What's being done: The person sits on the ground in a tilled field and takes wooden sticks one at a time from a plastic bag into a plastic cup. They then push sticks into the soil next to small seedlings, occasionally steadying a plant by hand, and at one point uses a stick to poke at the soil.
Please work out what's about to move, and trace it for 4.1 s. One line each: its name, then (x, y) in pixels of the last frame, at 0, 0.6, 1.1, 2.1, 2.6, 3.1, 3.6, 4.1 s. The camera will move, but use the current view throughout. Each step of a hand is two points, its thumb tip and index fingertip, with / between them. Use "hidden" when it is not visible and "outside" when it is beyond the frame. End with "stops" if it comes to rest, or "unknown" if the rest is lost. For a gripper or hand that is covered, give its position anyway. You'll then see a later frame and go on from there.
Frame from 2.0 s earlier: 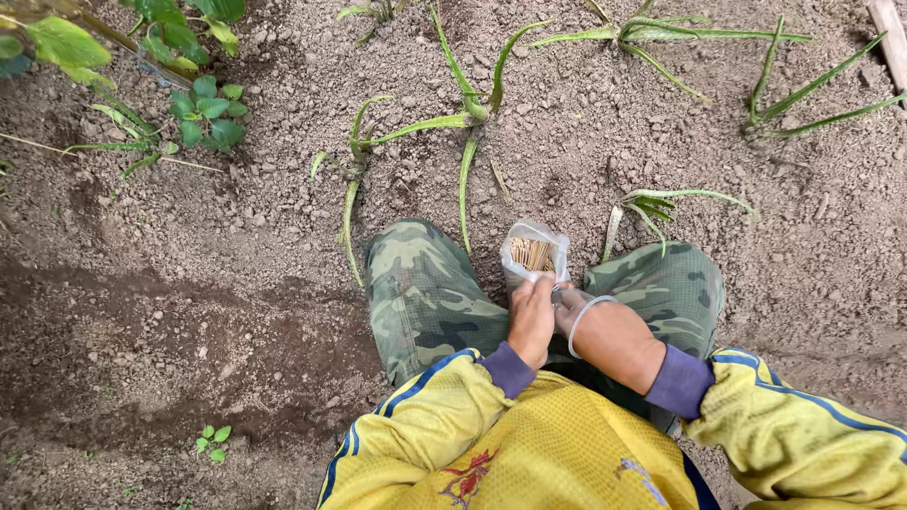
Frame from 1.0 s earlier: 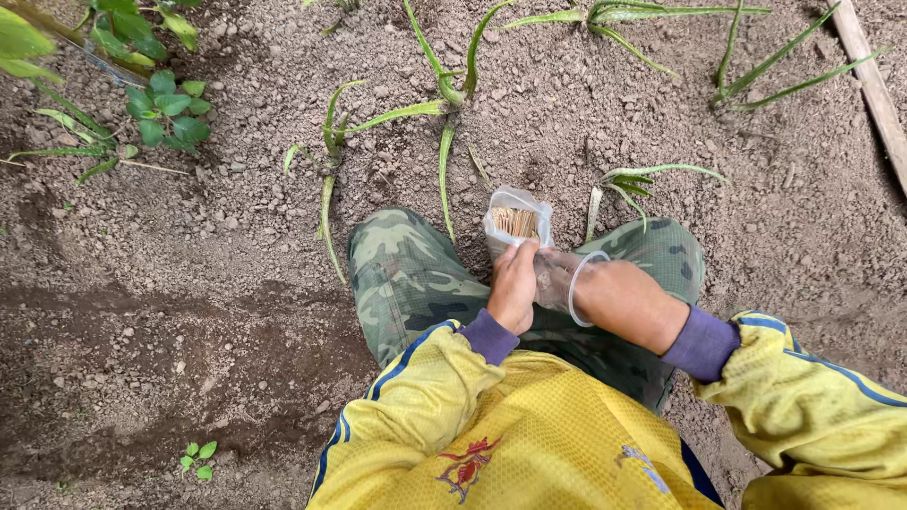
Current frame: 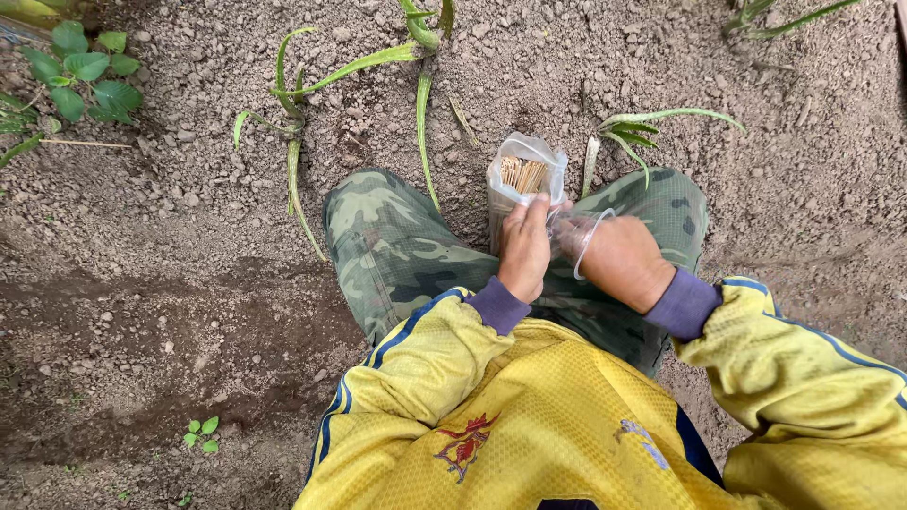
clear plastic bag of wooden skewers: (523, 176) (518, 175) (517, 172) (517, 174) (528, 189) (528, 201) stops
clear plastic cup: (578, 239) (574, 241) (568, 238) (563, 243) (562, 271) (562, 275) (558, 269) (556, 269)
left hand: (541, 195)/(562, 200) (533, 195)/(554, 201) (530, 192)/(549, 198) (528, 196)/(546, 202) (545, 212)/(559, 225) (548, 225)/(561, 240) (543, 223)/(556, 240) (542, 220)/(556, 235)
right hand: (572, 243)/(562, 229) (582, 248)/(581, 236) (583, 242)/(583, 234) (606, 168)/(600, 167) outside outside outside outside

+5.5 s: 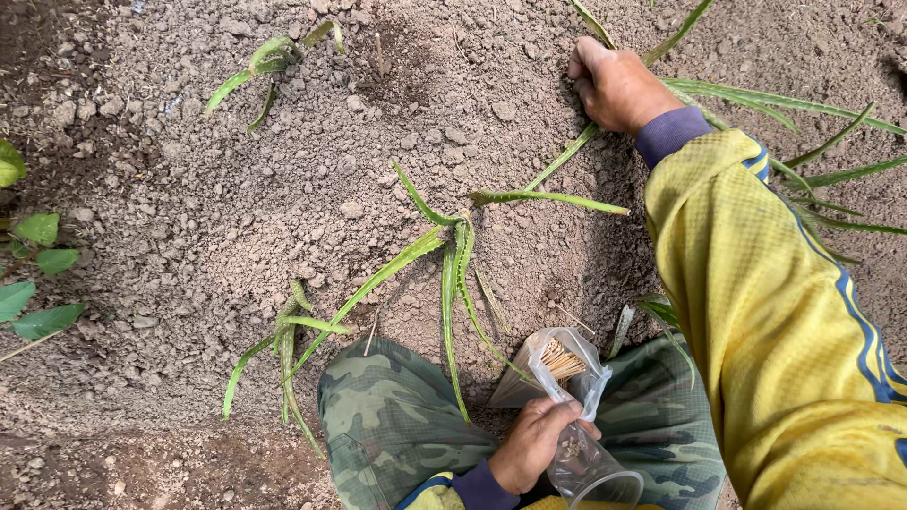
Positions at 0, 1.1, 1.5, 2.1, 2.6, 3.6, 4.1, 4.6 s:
clear plastic cup: (591, 469) (592, 470) (592, 478) (590, 481) (589, 475) (589, 482) (588, 486) (581, 489)
left hand: (572, 404)/(588, 423) (572, 403)/(586, 421) (572, 401)/(586, 414) (577, 406)/(587, 414) (578, 402)/(588, 414) (578, 406)/(590, 425) (577, 409)/(587, 427) (576, 424)/(585, 439)
right hand: (579, 81)/(575, 67) (547, 116)/(550, 63) (569, 94)/(562, 76) (566, 360)/(560, 341) (574, 369)/(573, 346) (829, 111)/(824, 108) (635, 42)/(634, 53) (644, 425)/(641, 406)

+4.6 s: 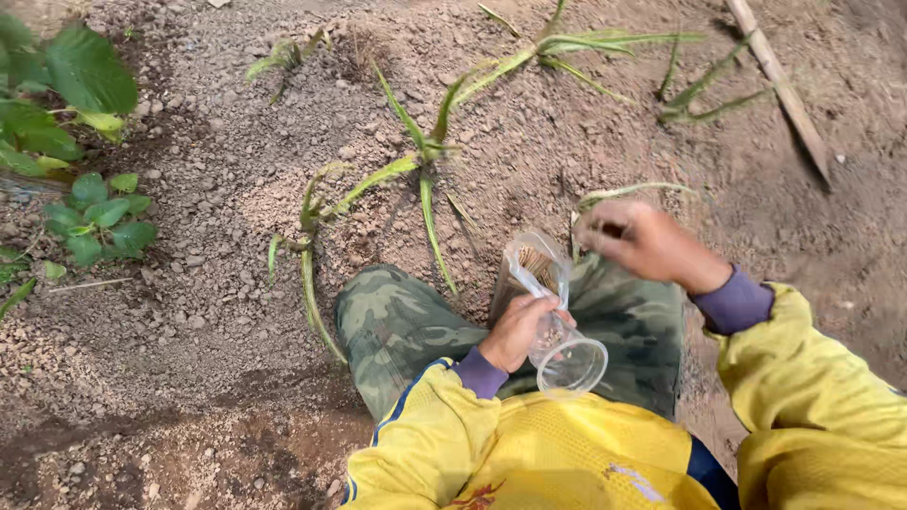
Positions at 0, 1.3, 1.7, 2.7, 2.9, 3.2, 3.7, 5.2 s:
clear plastic bag of wooden skewers: (530, 272) (610, 316) (621, 364) (654, 356) (646, 340) (642, 337) (646, 338) (661, 338)
clear plastic cup: (567, 356) (663, 421) (669, 441) (691, 441) (689, 442) (674, 430) (681, 435) (690, 433)
thick wooden digging stick: (779, 85) (779, 85) hidden hidden hidden outside outside outside
left hand: (550, 301)/(561, 315) (616, 367)/(631, 374) (621, 392)/(635, 397) (649, 387)/(663, 396) (646, 385)/(661, 395) (639, 373)/(652, 382) (645, 376)/(657, 387) (660, 369)/(667, 384)
right hand: (576, 234)/(574, 227) (726, 177)/(729, 166) (773, 163)/(779, 162) unknown

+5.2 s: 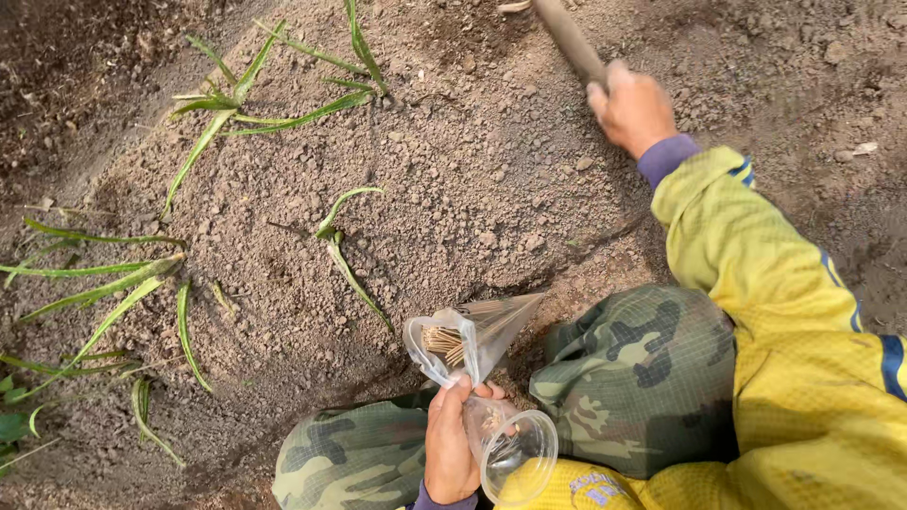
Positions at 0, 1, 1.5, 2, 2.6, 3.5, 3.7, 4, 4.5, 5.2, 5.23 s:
clear plastic bag of wooden skewers: (462, 337) (439, 321) (450, 327) (450, 321) (437, 329) (453, 331) (448, 333) (434, 335) (427, 343) (414, 344) (415, 343)
clear plastic cup: (510, 448) (433, 420) (451, 423) (519, 394) (525, 376) (523, 374) (519, 374) (517, 377) (505, 384) (495, 386) (496, 385)
left hand: (460, 379)/(480, 391) (408, 361)/(428, 372) (426, 361)/(443, 371) (460, 351)/(484, 355) (466, 343)/(487, 341) (478, 351)/(493, 343) (474, 349)/(491, 346) (462, 353)/(479, 353) (450, 358)/(472, 358) (436, 359)/(458, 355) (438, 360)/(458, 355)
right hand: (590, 75)/(613, 79) outside outside (731, 388)/(732, 361) (512, 390)/(488, 371) (522, 381)/(514, 369) (522, 380)/(510, 368) (512, 392)/(480, 385) (514, 410)/(482, 402) (466, 394)/(462, 383) (469, 389)/(464, 378)

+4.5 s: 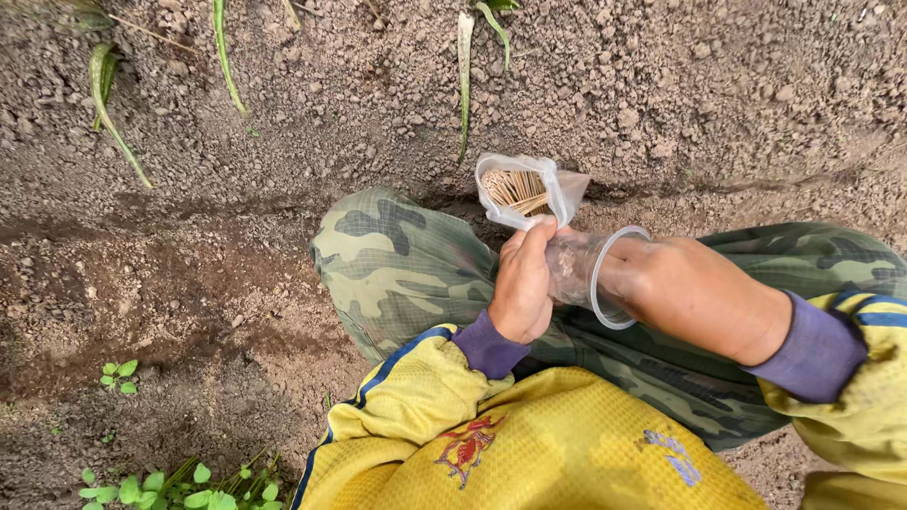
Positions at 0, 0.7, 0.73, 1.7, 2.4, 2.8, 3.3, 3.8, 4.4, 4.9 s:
clear plastic bag of wooden skewers: (527, 193) (520, 186) (520, 185) (504, 198) (500, 195) (509, 194) (504, 197) stops
clear plastic cup: (595, 272) (592, 269) (593, 268) (575, 287) stops
left hand: (545, 220)/(569, 231) (539, 213)/(563, 221) (538, 216)/(562, 221) (521, 229)/(544, 242) stops
right hand: (620, 300)/(589, 278) (623, 261)/(618, 249) (627, 257)/(620, 245) (629, 35)/(594, 21) (616, 26)/(587, 21) (616, 38)/(582, 34) (597, 23)/(592, 15) (585, 39)/(583, 32) (591, 30)/(598, 21) (598, 24)/(593, 13)

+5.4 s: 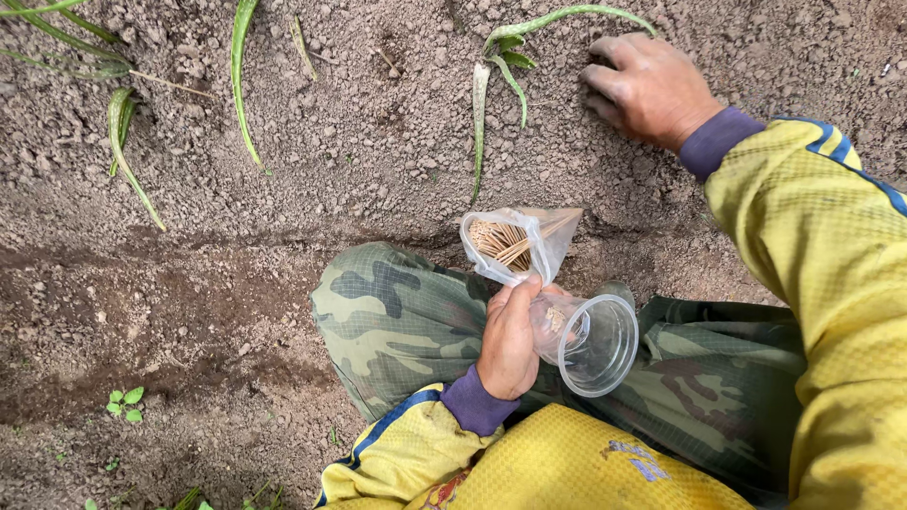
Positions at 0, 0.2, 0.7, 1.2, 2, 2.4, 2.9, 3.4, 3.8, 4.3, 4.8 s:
clear plastic bag of wooden skewers: (516, 242) (519, 243) (539, 258) (530, 263) (544, 244) (536, 246) (535, 243) (506, 240) (506, 239) (509, 231) (522, 212)
clear plastic cup: (587, 339) (594, 341) (599, 351) (606, 349) (611, 348) (603, 346) (614, 349) (584, 336) (587, 316) (580, 308) (630, 272)
thin wooden skewer: hidden hidden hidden hidden (691, 92) (644, 93) (593, 93) (593, 93) hidden hidden hidden
left hand: (529, 278)/(555, 291) (538, 279)/(558, 291) (550, 283)/(566, 289) (557, 281)/(573, 287) (558, 282)/(576, 287) (552, 280)/(571, 290) (560, 280)/(581, 285) (529, 273)/(561, 283) (534, 268)/(570, 278) (533, 262)/(567, 268) (552, 241)/(585, 241)
right hand: (584, 100)/(586, 70) (549, 151)/(553, 140) (526, 237)/(521, 231) (543, 253)/(528, 235) (762, 74)/(780, 82) (674, 41)/(673, 50) (613, 145)/(624, 134) (613, 361)/(565, 333) (587, 320)/(547, 284) (579, 316)/(573, 298) (646, 282)/(592, 269)

